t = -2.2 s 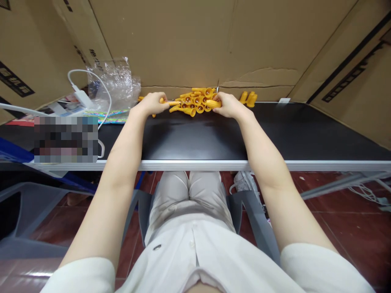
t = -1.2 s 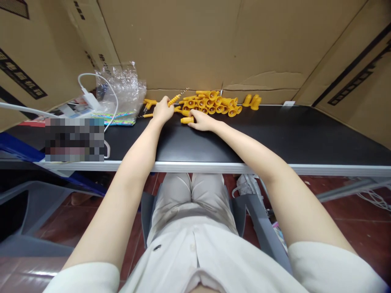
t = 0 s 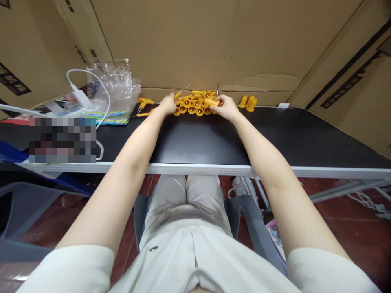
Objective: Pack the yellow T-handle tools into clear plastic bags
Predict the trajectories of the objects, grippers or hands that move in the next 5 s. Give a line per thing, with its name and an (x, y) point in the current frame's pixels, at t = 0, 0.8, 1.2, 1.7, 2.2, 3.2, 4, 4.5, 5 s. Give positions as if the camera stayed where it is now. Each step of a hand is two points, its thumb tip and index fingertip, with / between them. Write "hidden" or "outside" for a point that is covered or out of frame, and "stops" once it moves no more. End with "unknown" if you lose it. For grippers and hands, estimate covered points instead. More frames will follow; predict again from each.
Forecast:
yellow T-handle corkscrew: (177, 95) (179, 102) (183, 101) (181, 99) (182, 98) (182, 98) (182, 99) (196, 94) (227, 80)
yellow flared plastic sleeve: (211, 103) (208, 103) (203, 100) (203, 100) (205, 98) (204, 97) (202, 97) (215, 89) (235, 89)
left hand: (179, 104)/(179, 99) (177, 109)/(178, 101) (181, 108)/(184, 98) (178, 104)/(182, 95) (181, 104)/(185, 93) (182, 104)/(184, 93) (185, 105)/(184, 95) (192, 111)/(185, 86) (184, 119)/(183, 106)
right hand: (207, 109)/(213, 104) (202, 109)/(205, 103) (196, 106)/(199, 93) (197, 102)/(204, 100) (211, 80)/(207, 103) (207, 81)/(205, 100) (203, 96)/(205, 92) (212, 82)/(215, 83) (224, 90)/(227, 80)

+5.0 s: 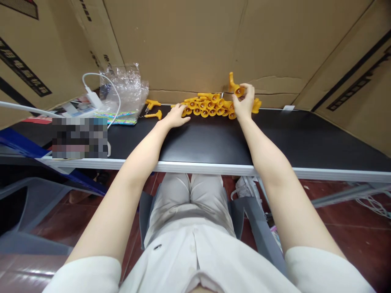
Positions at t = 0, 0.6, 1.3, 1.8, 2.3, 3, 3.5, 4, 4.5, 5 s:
yellow flared plastic sleeve: (240, 91) (228, 100) (228, 100) (228, 100) (228, 100) hidden hidden hidden hidden hidden
yellow T-handle corkscrew: (156, 115) (156, 115) (156, 115) (161, 115) (161, 95) (180, 90) (182, 91) (191, 103) (189, 105) (187, 100)
yellow flared plastic sleeve: (258, 104) hidden hidden (258, 112) (256, 109) (210, 104) (209, 103) (209, 102) (209, 103) (209, 99)
left hand: (189, 120)/(189, 108) (189, 120)/(189, 110) (183, 114)/(184, 109) (166, 121)/(161, 112) (164, 99)/(165, 96) (183, 90)/(184, 91) (186, 93)/(185, 92) (196, 109)/(191, 93) (188, 114)/(191, 101) (185, 106)/(189, 96)
right hand: (229, 92)/(232, 83) (235, 96)/(236, 83) (257, 110)/(254, 104) (258, 112)/(261, 103) (256, 110)/(259, 102) (203, 110)/(202, 102) (203, 109)/(203, 100) (203, 108)/(203, 98) (202, 109)/(205, 97) (204, 103)/(209, 95)

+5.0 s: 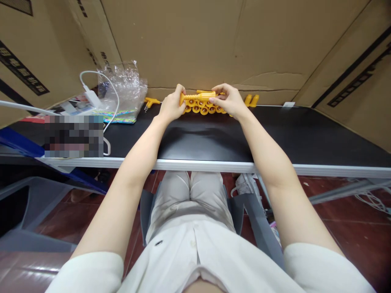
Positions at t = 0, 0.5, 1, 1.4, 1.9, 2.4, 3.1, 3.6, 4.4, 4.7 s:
left hand: (184, 104)/(188, 94) (183, 103)/(186, 94) (185, 102)/(186, 94) (187, 102)/(186, 94) (188, 102)/(189, 92) (188, 103)/(188, 95) (192, 101)/(190, 94) (192, 100)/(188, 95) (188, 103)/(189, 95) (189, 103)/(189, 95)
right hand: (203, 100)/(209, 92) (205, 94)/(211, 98) (210, 86)/(208, 94) (210, 86)/(211, 98) (206, 95)/(208, 92) (207, 89)/(210, 97) (205, 93)/(211, 96) (203, 95)/(211, 99) (209, 79)/(209, 98) (210, 77)/(210, 99)

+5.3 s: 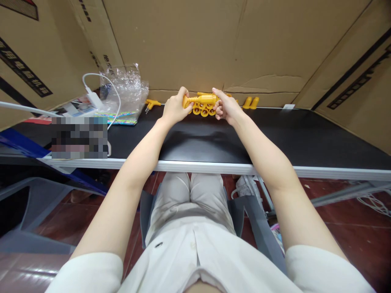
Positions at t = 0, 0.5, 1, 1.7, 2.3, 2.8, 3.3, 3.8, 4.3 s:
yellow T-handle corkscrew: (188, 100) (189, 100) (189, 102) (218, 75) (201, 69) (202, 92) (206, 91) stops
yellow flared plastic sleeve: (208, 98) (209, 99) (208, 102) (232, 85) (207, 82) (208, 96) stops
left hand: (189, 106)/(189, 98) (191, 105)/(192, 95) (193, 108)/(193, 96) (195, 127)/(197, 118) stops
right hand: (211, 83)/(211, 101) (212, 78)/(209, 100) (208, 85)/(209, 104) (232, 72)/(227, 85) (197, 84)/(197, 78) (204, 103)/(206, 91) (248, 93)/(254, 82) (243, 106)/(250, 95) (251, 100)/(253, 99)

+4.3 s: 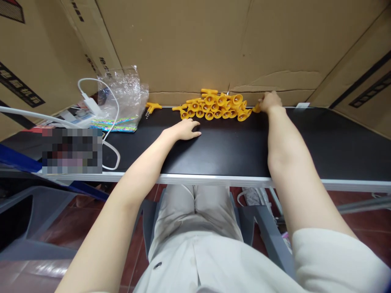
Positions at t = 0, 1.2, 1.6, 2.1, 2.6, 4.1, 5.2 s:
yellow T-handle corkscrew: (153, 106) (153, 106) (153, 106) (153, 107) (163, 111) (178, 95) (182, 99)
yellow flared plastic sleeve: (257, 108) (254, 121) (253, 122) (254, 120) (253, 121) (239, 108) (220, 109)
left hand: (200, 133)/(200, 125) (198, 132)/(199, 125) (173, 111)/(170, 106) (161, 119)/(153, 112) (164, 119)/(158, 115) (185, 91)/(176, 84) (189, 98)/(182, 89)
right hand: (259, 100)/(262, 99) (251, 113)/(254, 109) (252, 112)/(254, 108) (252, 113)/(253, 111) (252, 114)/(252, 111) (228, 110)/(234, 104) (214, 114)/(212, 102)

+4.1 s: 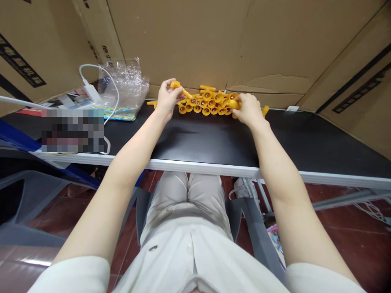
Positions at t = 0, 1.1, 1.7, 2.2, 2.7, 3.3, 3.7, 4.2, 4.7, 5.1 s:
yellow T-handle corkscrew: (178, 88) (181, 91) (193, 98) (191, 102) stops
yellow flared plastic sleeve: (234, 104) (216, 102) (215, 103) (214, 102) (212, 104) stops
left hand: (185, 85)/(176, 78) (188, 92)/(182, 83) (196, 95)/(191, 90) (190, 112)/(194, 97) (189, 108)/(193, 95) (188, 108)/(193, 94) (189, 106)/(192, 92) (192, 107)/(193, 93) (191, 107)/(193, 95) (191, 107)/(192, 96)
right hand: (225, 106)/(231, 101) (211, 108)/(210, 97) (210, 107)/(207, 97) (206, 108)/(210, 93) (216, 93)/(213, 110) (213, 91)/(216, 108) (209, 100)/(212, 94) (208, 101)/(212, 96) stops

